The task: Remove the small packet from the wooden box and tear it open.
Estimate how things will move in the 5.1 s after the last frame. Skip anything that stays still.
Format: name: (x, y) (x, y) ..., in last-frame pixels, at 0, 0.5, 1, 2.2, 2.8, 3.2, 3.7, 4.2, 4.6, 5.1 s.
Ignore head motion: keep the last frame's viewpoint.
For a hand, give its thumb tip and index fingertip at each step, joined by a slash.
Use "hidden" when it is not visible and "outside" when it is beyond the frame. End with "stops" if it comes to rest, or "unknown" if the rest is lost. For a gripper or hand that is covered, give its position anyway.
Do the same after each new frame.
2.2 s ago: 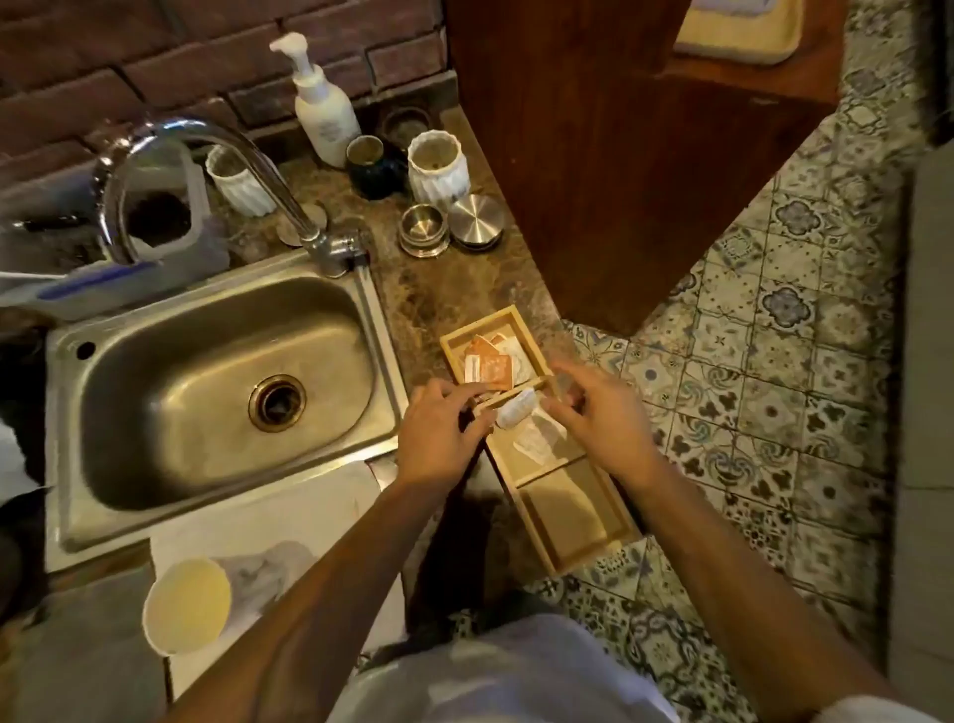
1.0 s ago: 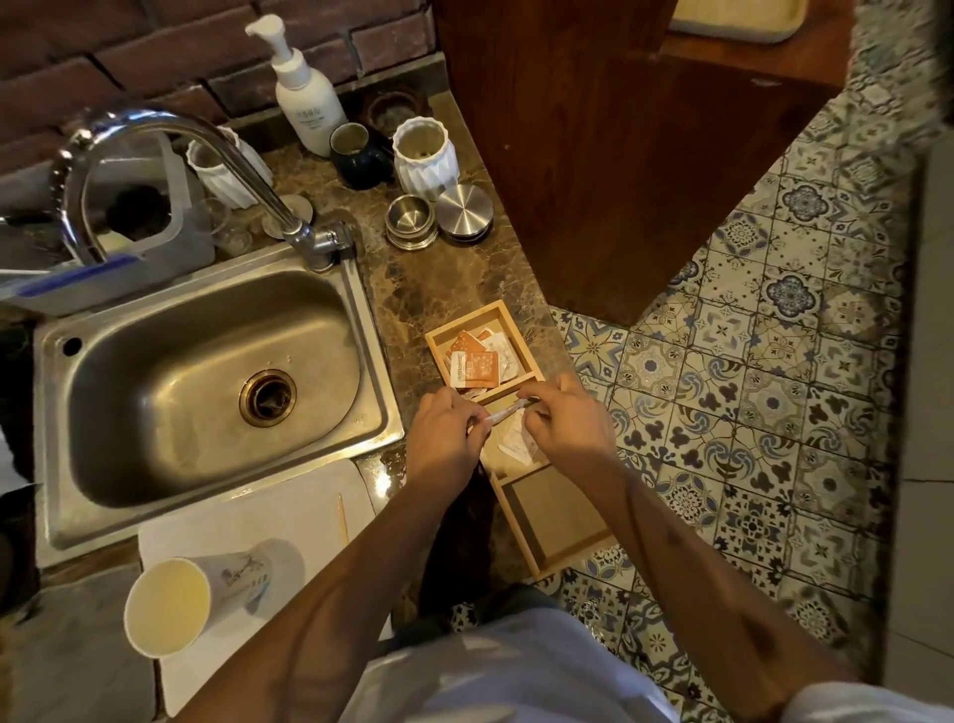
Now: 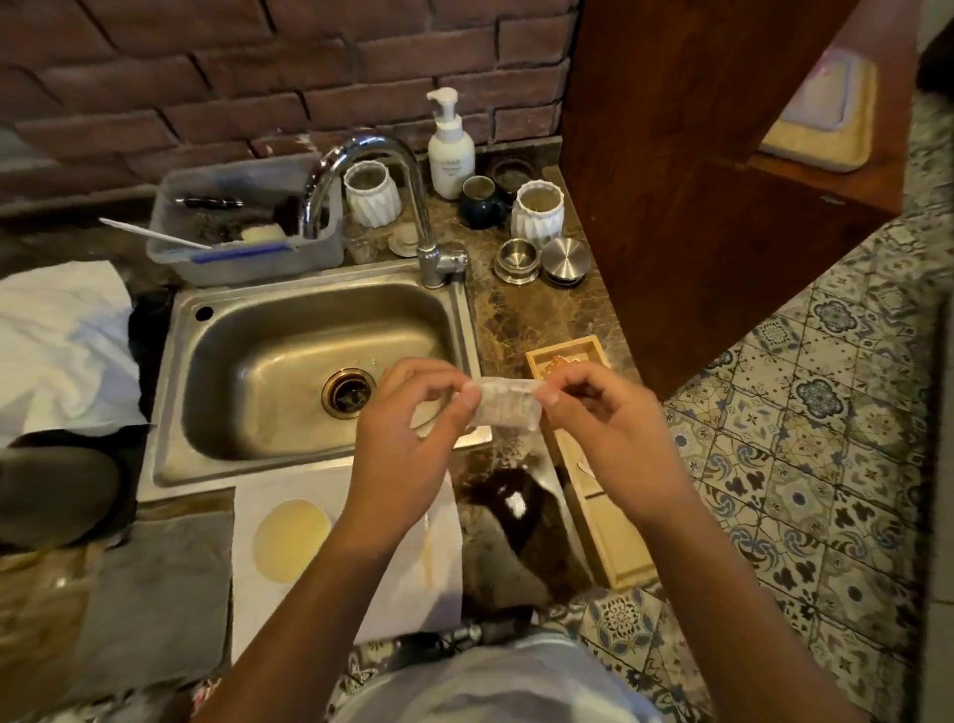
small white powder packet: (507, 404) (293, 488) (185, 525) (184, 558) (211, 571) (211, 567) (196, 567) (190, 623) (176, 656) (184, 624)
left hand: (470, 389)/(474, 385) (280, 456)/(291, 451) (161, 502)/(170, 499) (159, 524)/(159, 522) (196, 522)/(193, 524) (202, 537)/(232, 526) (187, 557)/(208, 569) (188, 586)/(201, 600) (176, 606)/(201, 622) (169, 578)/(208, 593)
right hand: (543, 392)/(537, 394) (296, 464)/(295, 460) (213, 501)/(224, 487) (203, 538)/(220, 516) (227, 540)/(239, 547) (226, 550)/(231, 548) (236, 579)/(232, 580) (211, 598)/(224, 608) (187, 626)/(204, 626) (207, 576)/(216, 575)

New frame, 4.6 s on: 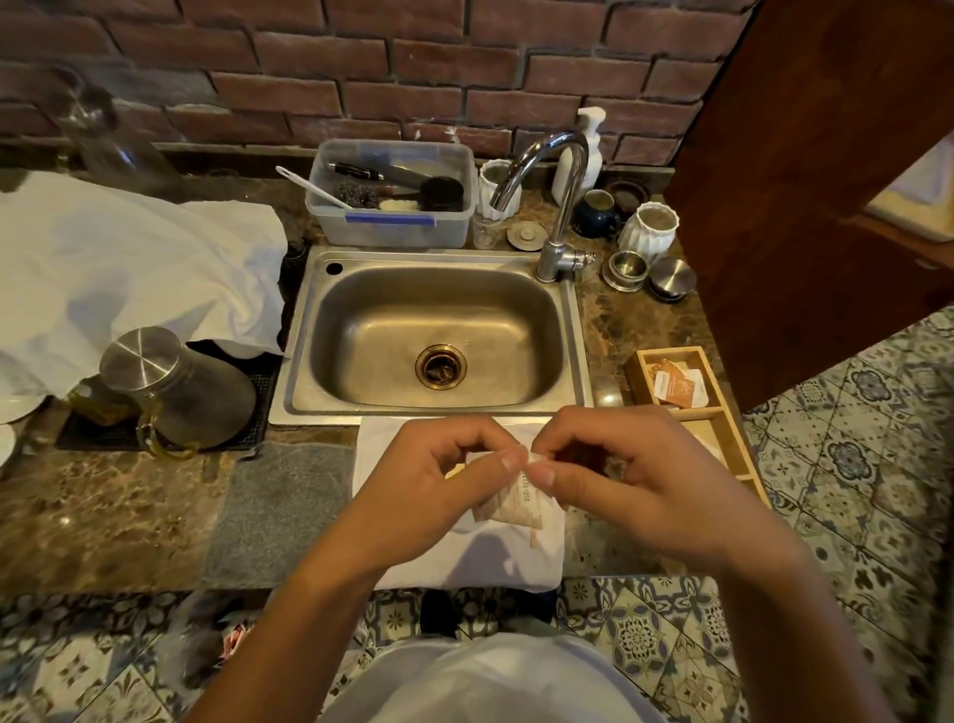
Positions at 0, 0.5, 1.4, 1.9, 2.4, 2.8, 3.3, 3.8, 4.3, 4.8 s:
small white powder packet: (516, 492) (509, 473) (490, 470) (488, 469) (492, 460) (489, 459) (487, 461) (481, 457) (479, 439) (481, 445)
narrow paper packet strip: hidden hidden hidden hidden hidden hidden (526, 467) (513, 462) (520, 444) (522, 439)
left hand: (522, 452)/(534, 470) (518, 430)/(523, 454) (500, 445)/(509, 453) (500, 448)/(515, 453) (504, 439)/(520, 449) (503, 438)/(510, 457) (516, 455)/(514, 464) (503, 447)/(514, 448) (502, 443)/(503, 436) (512, 448)/(514, 461)
right hand: (531, 469)/(531, 475) (530, 439)/(527, 442) (513, 473)/(521, 478) (515, 459)/(511, 460) (521, 437)/(517, 437) (518, 461)/(520, 446) (524, 463)/(507, 466) (514, 455)/(506, 453) (518, 441)/(508, 437) (524, 461)/(526, 469)

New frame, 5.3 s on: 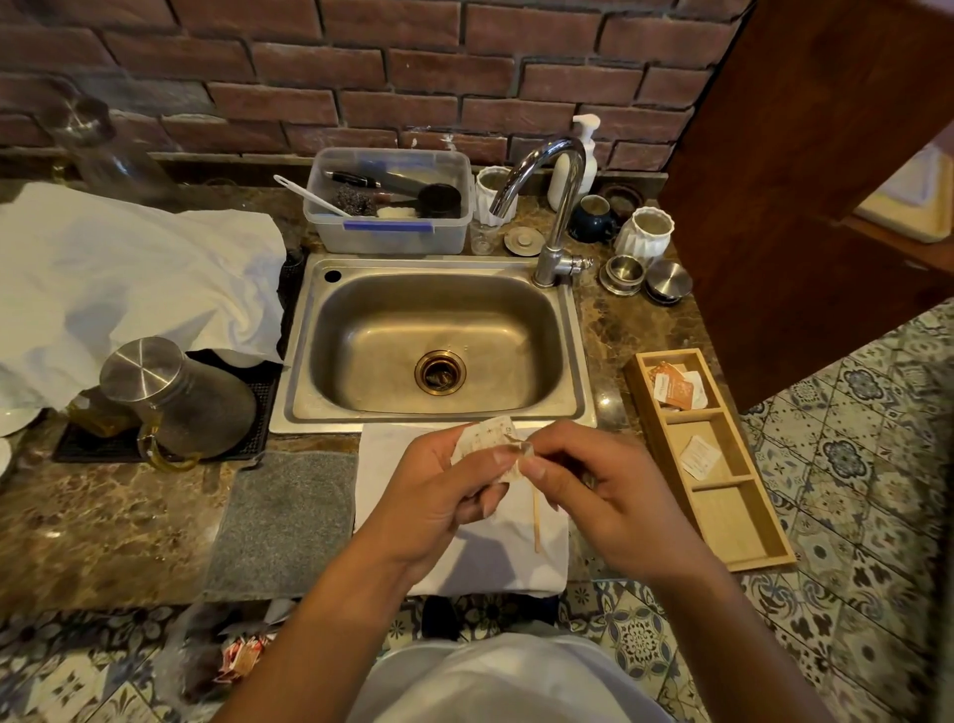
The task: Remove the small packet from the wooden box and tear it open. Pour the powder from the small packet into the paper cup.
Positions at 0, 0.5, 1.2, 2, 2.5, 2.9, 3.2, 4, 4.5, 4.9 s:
small white powder packet: (486, 446) (478, 435) (480, 433) (474, 439) (503, 452) (547, 470) (545, 449) (496, 434) (452, 481) (453, 498)
narrow paper packet strip: (526, 446) (519, 441) (533, 427) (603, 405) (630, 454) hidden hidden hidden (622, 480) (622, 480)
left hand: (514, 453)/(518, 468) (505, 430)/(493, 457) (511, 439)/(506, 460) (464, 418)/(492, 447) (505, 447)/(519, 445) (554, 466)/(556, 460) (540, 451)/(549, 445) (490, 442)/(491, 435) (444, 475)/(443, 508) (444, 488)/(434, 528)
right hand: (527, 457)/(518, 466) (521, 438)/(506, 437) (526, 437)/(527, 467) (592, 421)/(589, 433) (630, 465)/(617, 470) (644, 484)/(637, 495) (644, 489)/(642, 500) (553, 424)/(544, 428) (467, 484)/(480, 507) (461, 491)/(479, 519)

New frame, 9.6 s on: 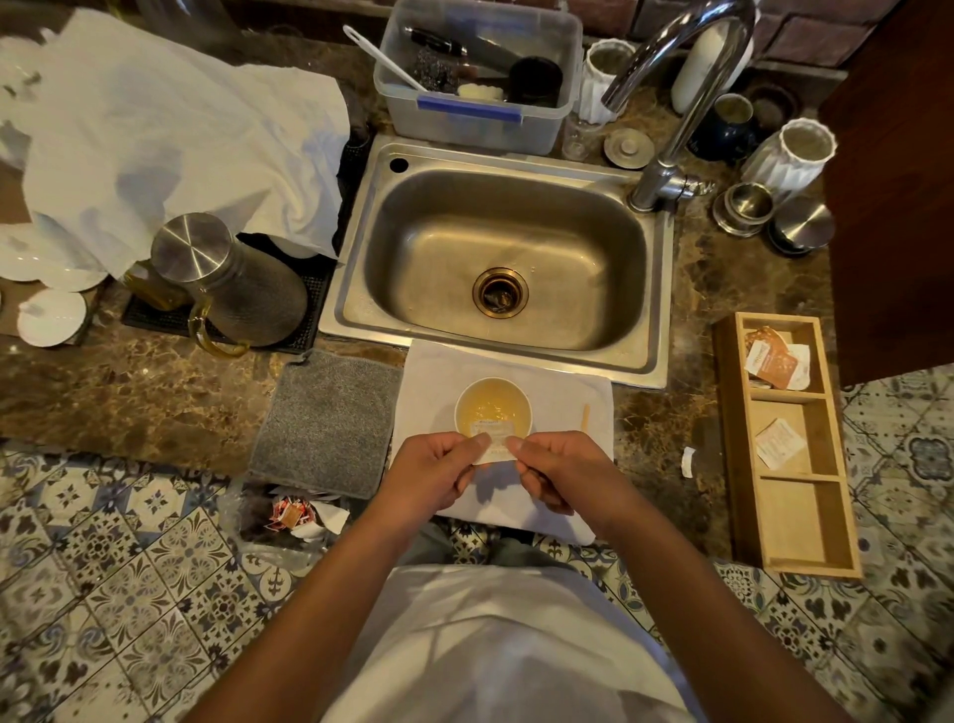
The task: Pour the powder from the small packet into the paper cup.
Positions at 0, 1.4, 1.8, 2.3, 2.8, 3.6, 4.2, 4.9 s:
small white powder packet: (495, 443) (499, 441) (494, 441) (497, 441) (493, 447) (493, 440) (501, 429) (600, 423)
left hand: (487, 435)/(475, 475) (486, 435)/(483, 469) (481, 432)/(479, 466) (486, 435)/(486, 470) (483, 438)/(484, 467) (482, 436)/(483, 465) (496, 425)/(492, 460) (603, 431)/(595, 464)
right hand: (510, 436)/(524, 479) (517, 427)/(536, 469) (511, 427)/(527, 464) (505, 428)/(523, 472) (504, 439)/(517, 471) (507, 433)/(523, 467) (516, 434)/(528, 460) (627, 444)/(633, 469)

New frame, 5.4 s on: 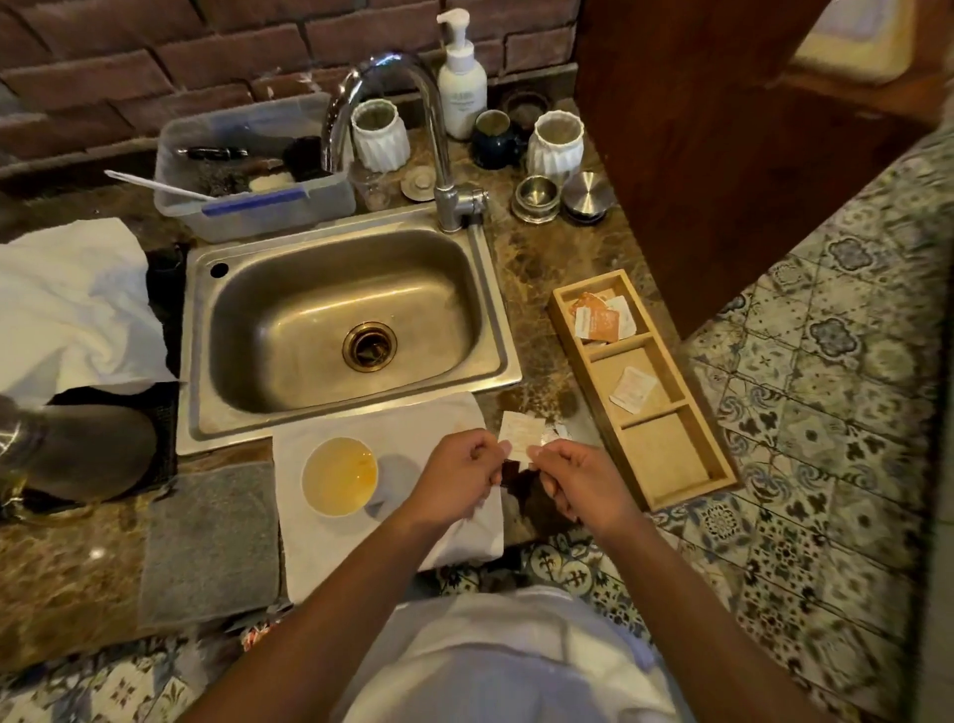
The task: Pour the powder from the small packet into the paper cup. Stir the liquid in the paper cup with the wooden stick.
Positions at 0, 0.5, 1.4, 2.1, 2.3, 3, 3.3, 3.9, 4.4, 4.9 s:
small white powder packet: (520, 435) (540, 451) stops
wooden stirring stick: (403, 443) (403, 443) (403, 443) (403, 443) (403, 443) (434, 470) (429, 469) (443, 462) (378, 451) (274, 488)
left hand: (508, 442)/(498, 475) (525, 453)/(516, 474) (526, 454)/(510, 472) (332, 489)/(354, 513) (281, 505)/(307, 528) (309, 498)/(321, 521) stops
right hand: (532, 449)/(533, 477) (545, 462)/(541, 488) (553, 463)/(558, 496) (467, 483)/(475, 483) (461, 498)/(475, 495) (461, 502)/(475, 499) (471, 502)/(480, 504) (488, 485)/(499, 489) (448, 440)/(465, 460) (376, 453)/(395, 472)

